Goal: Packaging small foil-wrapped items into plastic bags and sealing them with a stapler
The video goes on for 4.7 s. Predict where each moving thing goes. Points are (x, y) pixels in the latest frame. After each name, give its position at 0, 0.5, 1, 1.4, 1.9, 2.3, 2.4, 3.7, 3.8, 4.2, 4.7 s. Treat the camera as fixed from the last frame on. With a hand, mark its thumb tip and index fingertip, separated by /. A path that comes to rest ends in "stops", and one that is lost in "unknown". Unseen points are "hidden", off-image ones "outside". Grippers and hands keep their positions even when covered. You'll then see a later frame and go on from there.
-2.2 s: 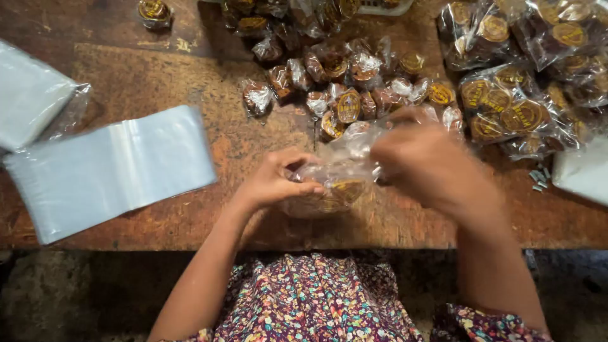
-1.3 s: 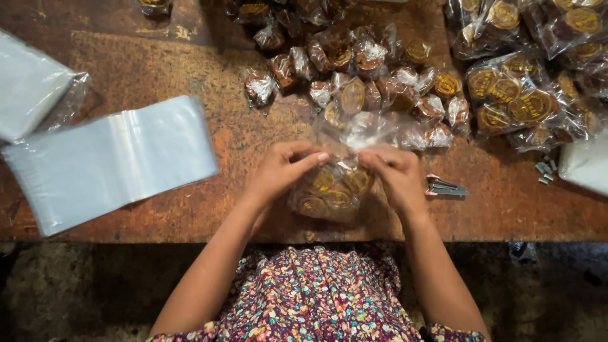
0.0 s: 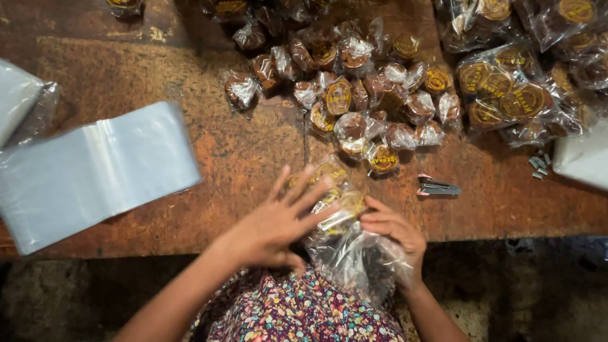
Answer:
clear bag filled with sweets: (334, 211) (337, 213) (345, 199) (341, 214) (361, 221) (361, 209) (364, 216) (342, 219) (340, 223) (345, 226) (333, 213)
left hand: (305, 276)/(340, 201) (281, 197)/(268, 185) (309, 190)/(330, 190) (306, 196)/(340, 200) (340, 216)/(346, 211) (335, 206)/(343, 211) (338, 214)/(342, 221) (338, 214)/(337, 219) (346, 233)/(331, 197) (339, 215)/(329, 211) (345, 230)/(333, 187)
right hand: (371, 237)/(367, 227) (376, 196)/(366, 185) (412, 200)/(418, 199) (373, 228)/(376, 207) (380, 202)/(373, 205) (386, 205)/(381, 214) (380, 206)/(376, 211) (365, 215)/(350, 199) (376, 222)/(360, 207) (380, 219)/(366, 197) (356, 219)/(350, 197)

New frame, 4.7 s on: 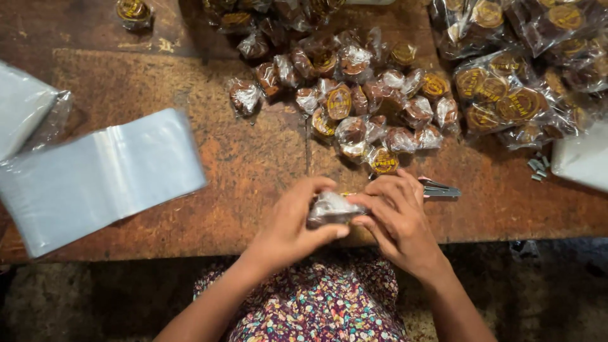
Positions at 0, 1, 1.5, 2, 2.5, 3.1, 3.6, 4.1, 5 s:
clear bag filled with sweets: (334, 211) (360, 208) (363, 209) (314, 190) (296, 179) stops
small pink metal stapler: (441, 190) (417, 203) (412, 205) (414, 192) (375, 209) (356, 220) (336, 228) (337, 220) (332, 226)
left hand: (347, 231)/(335, 190) (357, 220)/(353, 213) (367, 221)/(365, 218) (288, 167)/(285, 170) (372, 221)/(375, 194) (343, 205)/(324, 163) (347, 227)/(356, 218) (341, 216)/(341, 230) (335, 219)/(332, 232)
right hand: (358, 220)/(351, 199) (420, 217)/(408, 192) (396, 207)/(390, 197) (409, 205)/(408, 177) (375, 212)/(376, 187) (369, 262)/(376, 261) (371, 214)/(369, 195) (354, 230)/(349, 224) (524, 163)/(531, 159)

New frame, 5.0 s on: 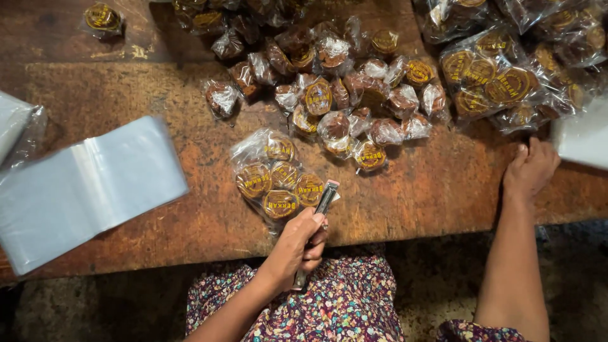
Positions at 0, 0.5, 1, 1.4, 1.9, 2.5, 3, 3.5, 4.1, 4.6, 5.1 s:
small pink metal stapler: (315, 223) (322, 224) (320, 228) (322, 231) (320, 235) (320, 233) (313, 247) (311, 246) (311, 244) (310, 222) (377, 197)
white pack of plastic bags: (582, 137) (589, 133) (585, 135) (585, 135) (602, 129) (554, 141) stops
left hand: (322, 216)/(320, 229) (329, 217)/(325, 231) (331, 219)/(321, 230) (333, 223)/(322, 233) (330, 226)/(319, 238) (330, 222)/(323, 230) (335, 235)/(321, 234) (330, 232)/(328, 241) (326, 229)/(329, 240) (324, 214)/(331, 218) (261, 165)/(249, 163)
right hand: (522, 145)/(530, 139) (539, 153)/(542, 138) (528, 161)/(531, 157) (433, 175)/(426, 174) (566, 165)/(569, 163) (413, 185)/(410, 178) (347, 217)/(337, 187) (331, 227)/(323, 195) (367, 201)/(346, 200) (297, 278)/(296, 273) (375, 204)/(380, 178)

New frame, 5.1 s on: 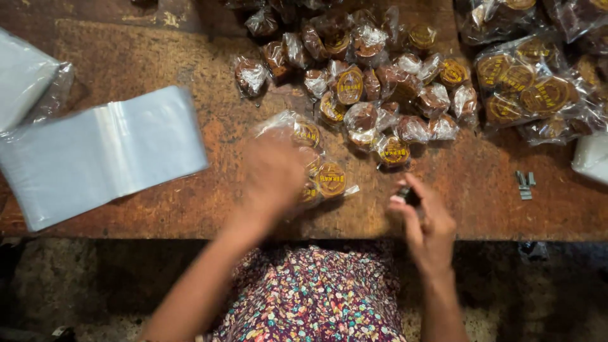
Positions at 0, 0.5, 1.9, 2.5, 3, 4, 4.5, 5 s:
clear bag filled with sweets: (306, 161) (304, 167) (330, 199) (354, 200) (375, 218) (370, 190) (456, 171) hidden
small pink metal stapler: (407, 195) (419, 189) (434, 193) (425, 199) (412, 234) (426, 205) hidden hidden
left hand: (291, 151)/(278, 148) (285, 134)/(283, 128) (325, 212)/(325, 199) (342, 206)/(341, 200) (373, 230)/(375, 223) (361, 218)/(359, 176) (364, 190)/(369, 169) (271, 168)/(280, 160)
right hand: (400, 203)/(408, 177) (403, 196)/(411, 164) (346, 207)/(342, 196) (423, 207)/(428, 192) (425, 232)/(401, 205) (417, 211)/(421, 184) (470, 173)/(470, 166) outside

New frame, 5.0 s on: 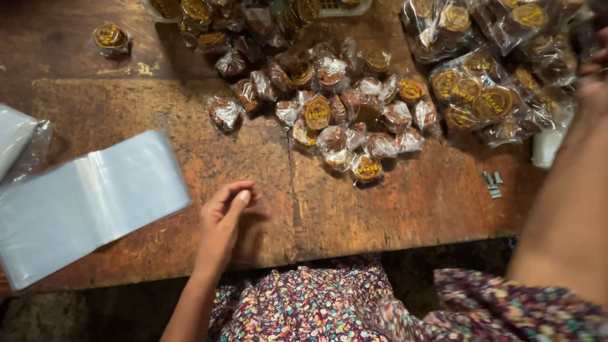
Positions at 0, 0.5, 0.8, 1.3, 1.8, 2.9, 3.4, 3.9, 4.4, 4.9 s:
clear plastic bag: hidden hidden hidden hidden (139, 181) (167, 193) (199, 229) (221, 209) (220, 205) (239, 181)
wrapped brown sweet: (409, 142) (409, 142) (409, 142) (409, 142) (409, 142) (326, 212) (315, 210) (318, 212) (312, 211) (311, 209)
wrapped brown sweet: (381, 145) (381, 145) (381, 145) (381, 145) (382, 165) stops
wrapped brown sweet: (396, 116) (396, 116) (395, 120) (401, 131) (406, 141) stops
left hand: (245, 195)/(254, 186) (182, 181)/(165, 185) (182, 180)/(153, 179) (155, 182)/(158, 190) (168, 207)/(171, 206) (221, 217)/(227, 201) (252, 207)/(250, 207) (259, 225)/(250, 227) (251, 224)/(250, 216) (279, 227)/(286, 206)
right hand: (602, 38)/(593, 42) (429, 158)/(448, 154) (390, 120)/(398, 109) (364, 125)/(373, 104) (390, 167)/(388, 145) (332, 228)/(330, 191) (326, 223)/(320, 189) (327, 226)/(321, 191) (324, 214)/(311, 193) (323, 226)/(314, 190)

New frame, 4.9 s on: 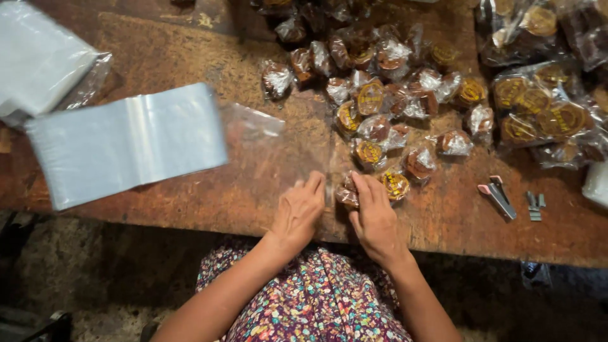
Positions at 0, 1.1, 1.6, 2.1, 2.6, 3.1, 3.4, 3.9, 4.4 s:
clear plastic bag: (275, 152) (288, 151) (284, 151) (282, 150) (288, 148) (286, 154) (298, 173) (292, 168) (292, 168)
wrapped brown sweet: (348, 192) (334, 196) (329, 185) (327, 182) (328, 188) (323, 189) stops
wrapped brown sweet: (276, 80) (276, 80) (276, 80) (276, 80) (276, 80) (276, 80) (281, 85) (342, 115) (349, 116)
wrapped brown sweet with yellow label: (370, 97) (370, 97) (370, 97) (370, 97) (370, 97) (370, 97) (370, 97) (380, 107) (412, 114)
left hand: (309, 204)/(320, 185) (326, 215)/(350, 188) (328, 225)/(357, 200) (329, 224)/(359, 207) (312, 214)/(342, 168) (319, 202)/(346, 150) (295, 73)/(281, 47) (336, 131)/(349, 96) (343, 136)/(345, 113)
right hand: (355, 211)/(355, 173) (339, 215)/(346, 185) (332, 208)/(338, 191) (330, 210)/(340, 190) (329, 210)/(339, 190) (334, 215)/(337, 206) (352, 228)/(348, 227) (403, 126)/(389, 81) (411, 116)/(421, 102)

